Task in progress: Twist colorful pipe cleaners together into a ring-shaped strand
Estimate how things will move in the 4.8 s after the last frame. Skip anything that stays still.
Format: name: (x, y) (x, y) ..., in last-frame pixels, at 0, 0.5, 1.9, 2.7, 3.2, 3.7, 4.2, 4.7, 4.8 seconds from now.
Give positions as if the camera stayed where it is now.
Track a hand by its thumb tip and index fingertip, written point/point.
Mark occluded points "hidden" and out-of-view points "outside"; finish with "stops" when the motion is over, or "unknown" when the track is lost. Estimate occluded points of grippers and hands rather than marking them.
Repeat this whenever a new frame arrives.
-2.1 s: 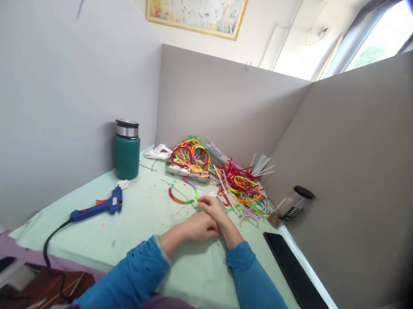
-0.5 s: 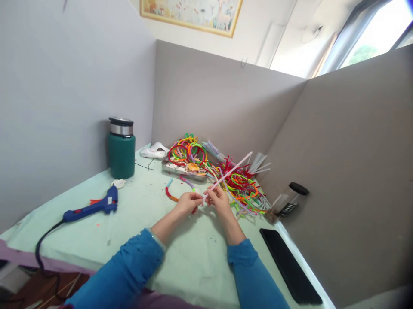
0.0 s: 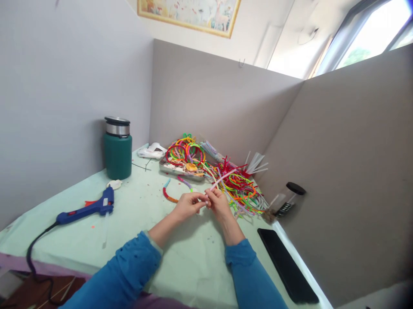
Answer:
pale pink pipe cleaner: (224, 177) (224, 177) (223, 170) (246, 182) (243, 186) (230, 170) (234, 179) (243, 190) (242, 183)
left hand: (207, 203)/(208, 202) (206, 200)/(204, 202) (204, 196)/(200, 204) (201, 195)/(198, 197) (197, 192)/(196, 192) (200, 198)/(200, 199) (198, 194)/(195, 198) (198, 193)/(197, 194) (198, 194)/(198, 195)
right hand: (207, 190)/(207, 195) (210, 188)/(208, 193) (208, 190)/(206, 194) (208, 189)/(204, 192) (203, 192)/(199, 196) stops

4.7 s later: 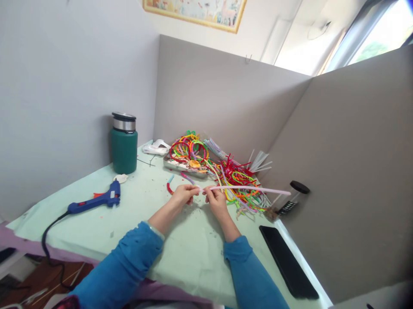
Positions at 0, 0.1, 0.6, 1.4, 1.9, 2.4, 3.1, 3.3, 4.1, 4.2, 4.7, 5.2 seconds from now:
pale pink pipe cleaner: (246, 187) (245, 180) (225, 164) (243, 190) (236, 178) (240, 184) (214, 174) (215, 162) (210, 164) (206, 158) (207, 158) (213, 158)
white card: hidden hidden hidden hidden hidden hidden (219, 193) (216, 193) (217, 186) (234, 181) hidden hidden
left hand: (201, 189)/(200, 190) (201, 190)/(201, 191) (201, 199)/(200, 201) (199, 187)/(198, 189) (202, 194)/(200, 196) (201, 191)/(200, 192) (197, 188)/(195, 190) (196, 187)/(194, 189) (195, 183)/(193, 186) stops
right hand: (207, 189)/(204, 193) (207, 189)/(204, 193) (204, 191)/(205, 197) (206, 189)/(204, 194) (205, 191)/(204, 195) (205, 190)/(203, 195) (228, 187)/(225, 188) (225, 190)/(225, 193) (221, 189)/(219, 192) (241, 188)/(236, 189) (225, 189)/(227, 193) (229, 196)/(229, 191)

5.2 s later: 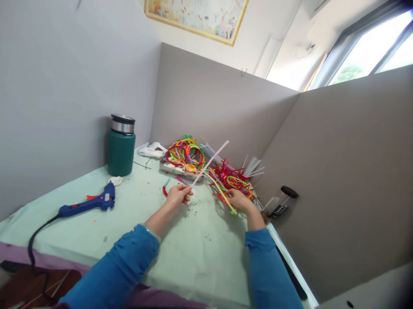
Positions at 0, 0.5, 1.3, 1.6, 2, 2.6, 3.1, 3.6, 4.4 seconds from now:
pale pink pipe cleaner: (209, 162) (209, 165) (206, 160) (203, 155) (201, 151) (201, 151) (198, 152) (198, 154) (200, 163)
pale yellow pipe cleaner: (221, 192) (226, 201) (216, 192) stops
tangled heap of colorful pipe cleaners: (235, 185) (237, 186) (238, 182) (231, 180) (231, 181) (228, 179) (229, 180) (228, 182) (237, 188)
right hand: (224, 200)/(224, 195) (237, 208)/(232, 201) (227, 187)/(226, 187) (221, 177)/(229, 173) (235, 176)/(237, 170) (234, 170)/(236, 168) (231, 182)/(231, 183) (226, 182)/(223, 175) unknown

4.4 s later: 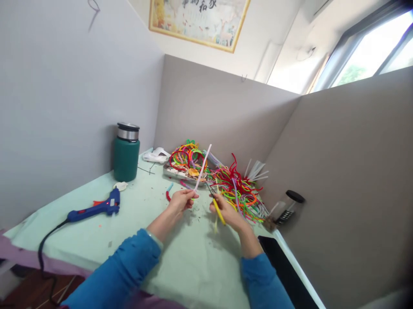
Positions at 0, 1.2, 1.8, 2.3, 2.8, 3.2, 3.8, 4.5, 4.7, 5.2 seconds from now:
pale pink pipe cleaner: (203, 168) (235, 190) (256, 200) stops
yellow-handled pliers: hidden (209, 215) (212, 211) (225, 214) hidden hidden hidden hidden hidden hidden
left hand: (197, 192)/(196, 193) (200, 201)/(201, 204) (200, 200)/(200, 202) (202, 197)/(201, 197) (203, 199)/(201, 200) (203, 204)/(200, 203) stops

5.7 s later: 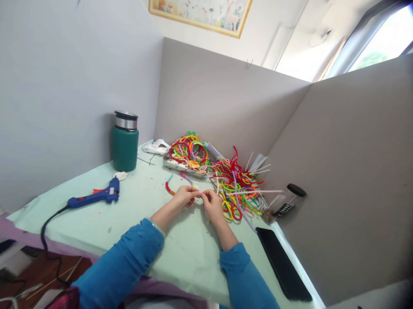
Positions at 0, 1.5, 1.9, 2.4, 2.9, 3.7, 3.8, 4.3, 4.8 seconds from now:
small pink pipe cleaner coil: (201, 194) (185, 196) (163, 203) (173, 196) (181, 190) (182, 185) stops
blue hot glue gun: (100, 197) (100, 196) (112, 187) (194, 186) (207, 196) (201, 200) stops
left hand: (203, 192)/(199, 194) (89, 190)/(88, 191) (94, 180)/(94, 181) (177, 179)/(178, 180) (182, 184)/(180, 186) stops
right hand: (203, 194)/(201, 197) (188, 199)/(183, 197) (166, 206)/(160, 205) (185, 186)/(178, 181) (202, 200)/(198, 197) (194, 203)/(192, 206) (194, 203)/(191, 207) (194, 204)/(191, 211) (193, 204)/(191, 212)

